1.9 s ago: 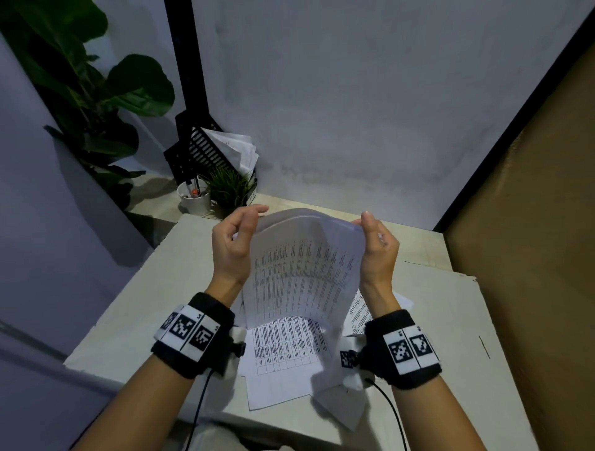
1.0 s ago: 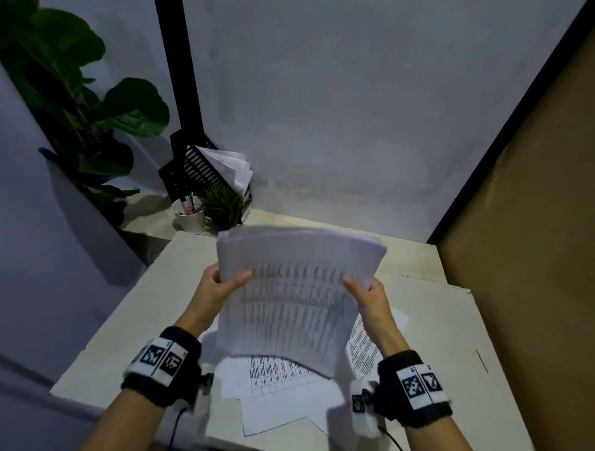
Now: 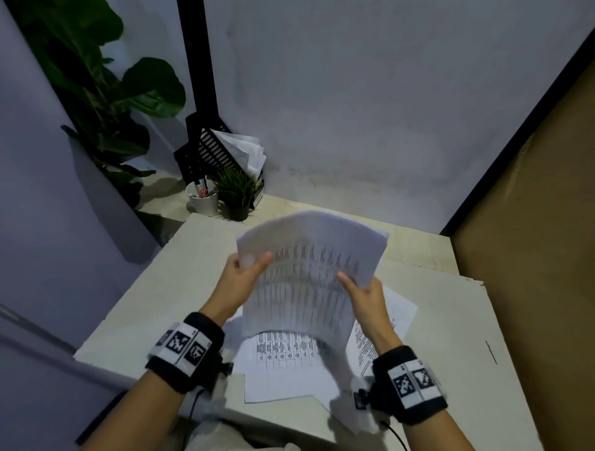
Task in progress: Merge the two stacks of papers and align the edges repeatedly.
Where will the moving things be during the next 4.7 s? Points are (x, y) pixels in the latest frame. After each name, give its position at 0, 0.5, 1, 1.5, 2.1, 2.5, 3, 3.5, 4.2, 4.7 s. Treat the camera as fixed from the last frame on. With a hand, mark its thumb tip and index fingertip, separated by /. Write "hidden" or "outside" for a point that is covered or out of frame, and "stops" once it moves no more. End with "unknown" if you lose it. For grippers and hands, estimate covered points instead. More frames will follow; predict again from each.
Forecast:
stack of printed papers: (305, 277) (302, 259) (293, 265) (292, 264) (291, 262) (294, 265) (291, 273) (277, 268) (225, 306) (217, 302)
second batch of printed sheets: (305, 358) (305, 358) (305, 358) (305, 358) (305, 358) (305, 358) (305, 358) (305, 358) (296, 290) (289, 284)
left hand: (278, 249)/(278, 249) (270, 223)/(282, 222) (256, 212)/(275, 210) (251, 210)/(269, 204) (270, 237)/(260, 229) (267, 245)/(260, 228) (265, 274)/(258, 263) (240, 282)/(242, 291) (195, 327)/(199, 329) (188, 324)/(192, 327)
right hand: (336, 272)/(334, 268) (341, 246)/(342, 237) (341, 215)/(334, 225) (344, 205)/(342, 219) (324, 236)/(326, 226) (326, 248)/(331, 233) (322, 269)/(319, 260) (346, 271)/(355, 266) (311, 327)/(351, 297) (317, 325)/(351, 293)

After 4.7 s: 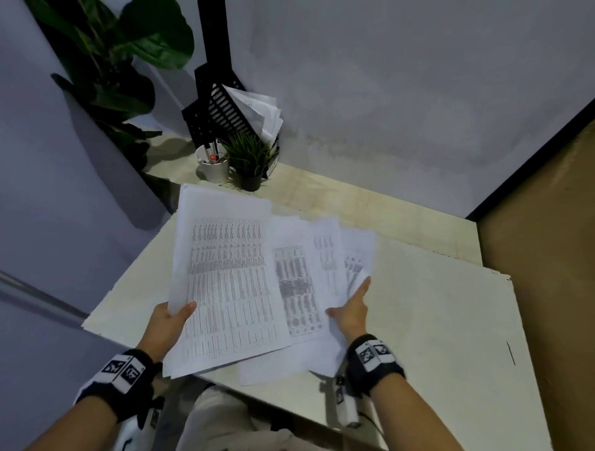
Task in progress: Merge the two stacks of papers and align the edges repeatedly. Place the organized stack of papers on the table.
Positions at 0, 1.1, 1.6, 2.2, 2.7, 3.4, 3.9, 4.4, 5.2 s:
stack of printed papers: (226, 282) (217, 259) hidden hidden (348, 215) (346, 275) (341, 259) stops
second batch of printed sheets: (309, 290) (419, 280) (338, 291) (376, 302) (382, 252) (398, 337) (395, 324) (381, 326) (410, 313)
left hand: (195, 303)/(200, 305) (195, 285)/(196, 288) unknown
right hand: (328, 312)/(368, 281) (448, 325)/(450, 318) (378, 297)/(379, 285) (403, 305)/(399, 270) (368, 271)/(379, 254) (389, 273)/(396, 241) (385, 235)/(396, 224) (379, 245)/(392, 230) (409, 209)/(392, 211)

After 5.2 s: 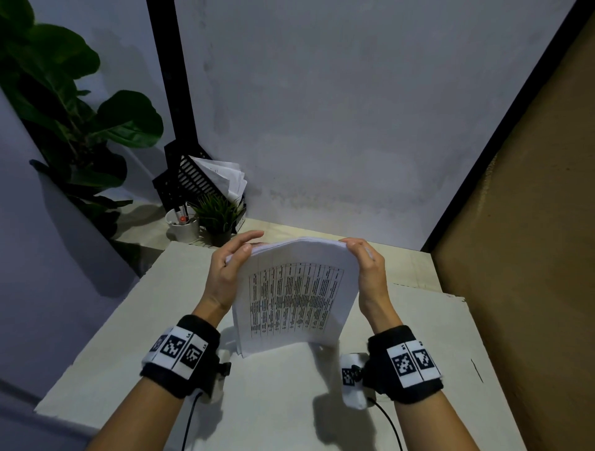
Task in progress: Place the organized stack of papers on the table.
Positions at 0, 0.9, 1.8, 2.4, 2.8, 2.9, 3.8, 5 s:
stack of printed papers: (294, 296) (290, 300) (288, 283) (309, 269) (293, 309) (290, 303) (288, 317) (281, 309)
second batch of printed sheets: (294, 299) (290, 305) (288, 290) (309, 272) (293, 312) (290, 306) (288, 319) (281, 312)
left hand: (249, 248)/(265, 235) (259, 258)/(266, 257) (258, 294)/(255, 282) (244, 269)/(239, 258) (245, 316)/(247, 308) (237, 313)/(243, 307) (232, 310)/(236, 298) (253, 273)/(250, 257)
right hand: (346, 243)/(336, 247) (324, 264)/(331, 246) (292, 250)/(290, 244) (370, 273)/(372, 268) (341, 325)/(346, 319) (348, 317)/(351, 310) (343, 336)/(346, 330) (335, 274)/(332, 270)

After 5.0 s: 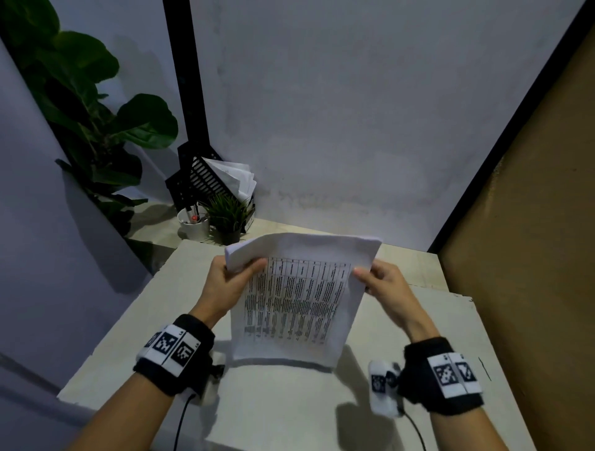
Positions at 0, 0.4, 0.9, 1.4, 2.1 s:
stack of printed papers: (296, 300) (302, 288) (304, 302) (284, 327) (279, 317)
second batch of printed sheets: (296, 303) (302, 292) (305, 306) (284, 327) (279, 317)
left hand: (270, 265)/(266, 250) (273, 265)/(274, 257) (277, 321)/(275, 310) (248, 334)/(247, 325) (231, 336)/(236, 323)
right hand: (348, 267)/(344, 264) (345, 281)/(341, 269) (328, 330)/(324, 322) (313, 340)/(323, 334) (311, 342)/(321, 334)

